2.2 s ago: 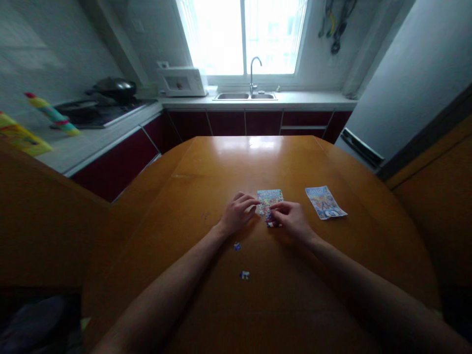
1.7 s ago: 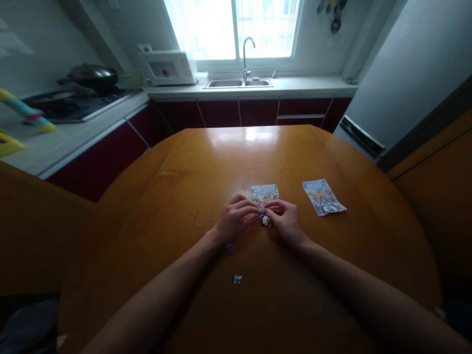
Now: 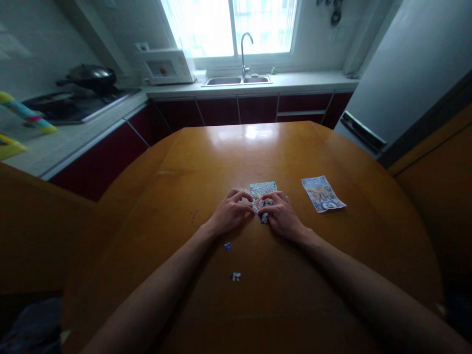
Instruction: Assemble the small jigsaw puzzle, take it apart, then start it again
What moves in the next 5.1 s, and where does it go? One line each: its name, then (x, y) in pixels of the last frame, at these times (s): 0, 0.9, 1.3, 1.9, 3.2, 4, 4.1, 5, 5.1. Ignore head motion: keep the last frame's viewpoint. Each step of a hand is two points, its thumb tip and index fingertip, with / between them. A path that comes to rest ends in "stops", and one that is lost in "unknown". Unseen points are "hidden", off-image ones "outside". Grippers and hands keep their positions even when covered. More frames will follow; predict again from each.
blue jigsaw piece: (228, 246) (226, 245) hidden hidden (257, 217) hidden hidden hidden hidden
left hand: (248, 210)/(256, 214) (241, 200)/(249, 201) (244, 201)/(249, 202) (244, 201)/(250, 203) (255, 219)/(259, 220) (247, 213)/(261, 220) (247, 213)/(261, 220) (249, 208)/(257, 210) (248, 207)/(257, 209)
right hand: (268, 213)/(257, 216) (233, 263)/(223, 259) (242, 247)/(238, 248) (251, 233)/(248, 237) (276, 200)/(270, 198) (276, 200)/(270, 200) (275, 200)/(270, 200) (241, 278)/(240, 278) (240, 275)/(236, 278)

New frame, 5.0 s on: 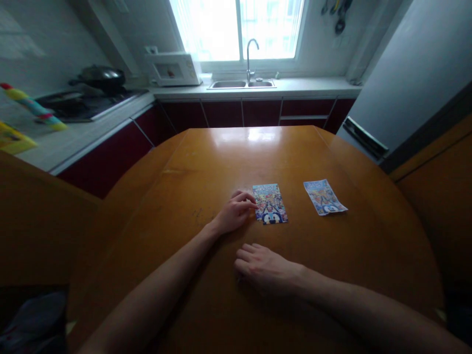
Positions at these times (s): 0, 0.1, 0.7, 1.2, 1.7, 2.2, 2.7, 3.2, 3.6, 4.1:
left hand: (252, 208)/(260, 211) (251, 207)/(260, 210) (264, 221)/(265, 210) (263, 217)/(264, 213) (261, 225)/(263, 225) (261, 224)/(263, 226) (262, 226)/(263, 225) (262, 225)/(264, 222) (261, 224)/(263, 223) (260, 226)/(258, 223)
right hand: (242, 277)/(242, 277) (242, 273)/(238, 276) (264, 211)/(265, 213) (262, 212)/(263, 215) (282, 196)/(278, 196) (279, 199)/(274, 200) stops

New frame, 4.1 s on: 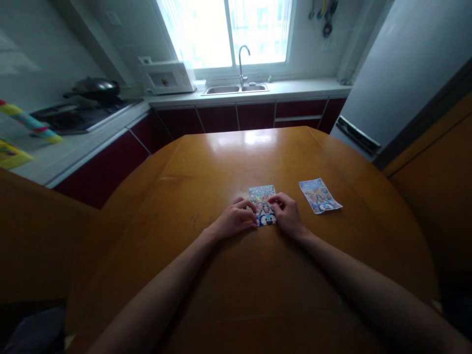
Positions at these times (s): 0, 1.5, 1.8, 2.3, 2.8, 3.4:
small cartoon jigsaw puzzle: (263, 206) (263, 206) (264, 208) (272, 210) (312, 202) (324, 193)
paper reference picture: (319, 196) (319, 196) (319, 196) (319, 196) (350, 188) (365, 185)
left hand: (257, 227)/(255, 225) (255, 211)/(259, 200) (253, 212)/(249, 193) unknown
right hand: (273, 202)/(268, 203) (277, 200)/(271, 200) (275, 200)/(269, 192) (282, 208)/(275, 195) (345, 197)/(347, 186) (365, 192)/(362, 181)

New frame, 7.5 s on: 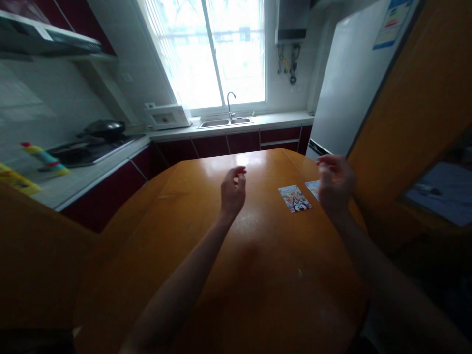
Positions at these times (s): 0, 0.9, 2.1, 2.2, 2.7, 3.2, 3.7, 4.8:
small cartoon jigsaw puzzle: (294, 199) (250, 221) (217, 252) (217, 252) (217, 252) (218, 240) stops
left hand: (240, 175)/(243, 169) (239, 212)/(238, 203) (213, 247)/(210, 227) (211, 250)/(208, 232) (210, 238)/(206, 237) (212, 214)/(216, 216) (213, 216)/(217, 217) (209, 217)/(215, 215)
right hand: (316, 169)/(310, 162) (269, 200)/(270, 193) (236, 223)/(232, 218) (224, 237)/(224, 228) (219, 233)/(220, 220) (220, 213)/(217, 215) (217, 214)/(216, 222) (218, 217)/(215, 217)

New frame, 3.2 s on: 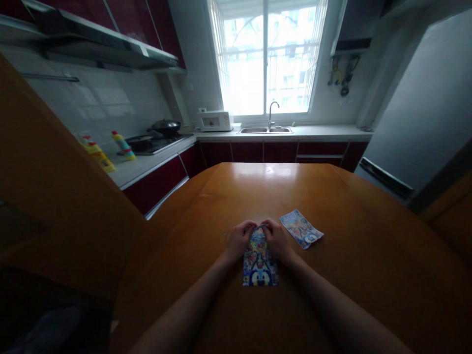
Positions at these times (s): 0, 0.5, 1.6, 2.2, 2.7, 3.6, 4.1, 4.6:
left hand: (255, 225)/(259, 227) (257, 228)/(260, 230) (252, 228)/(257, 227) (257, 240)/(255, 239) (254, 231)/(255, 227) (252, 226)/(253, 228) (253, 237)/(253, 236) (253, 233)/(251, 235)
right hand: (263, 226)/(260, 227) (261, 226)/(258, 234) (261, 229)/(257, 229) (263, 231)/(257, 225) (260, 228)/(256, 228) (263, 224)/(259, 224) (274, 223)/(267, 220) (273, 225)/(266, 224)

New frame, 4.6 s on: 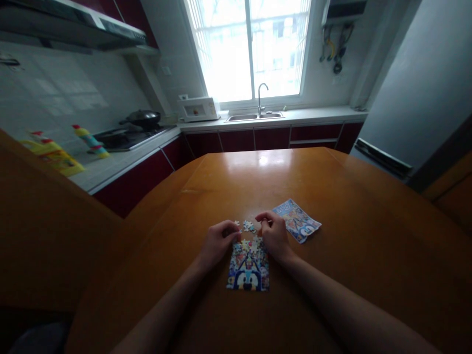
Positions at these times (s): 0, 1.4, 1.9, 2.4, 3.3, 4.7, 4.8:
left hand: (241, 233)/(238, 234) (236, 233)/(234, 237) (247, 242)/(252, 233) (241, 235)/(245, 237) (247, 245)/(249, 246) (238, 228)/(244, 228) (242, 230)/(245, 232)
right hand: (263, 221)/(256, 221) (252, 242)/(256, 242) (260, 220)/(255, 221) (270, 217)/(262, 216) (260, 241)/(263, 237) (254, 232)/(251, 235) (252, 233)/(249, 236)

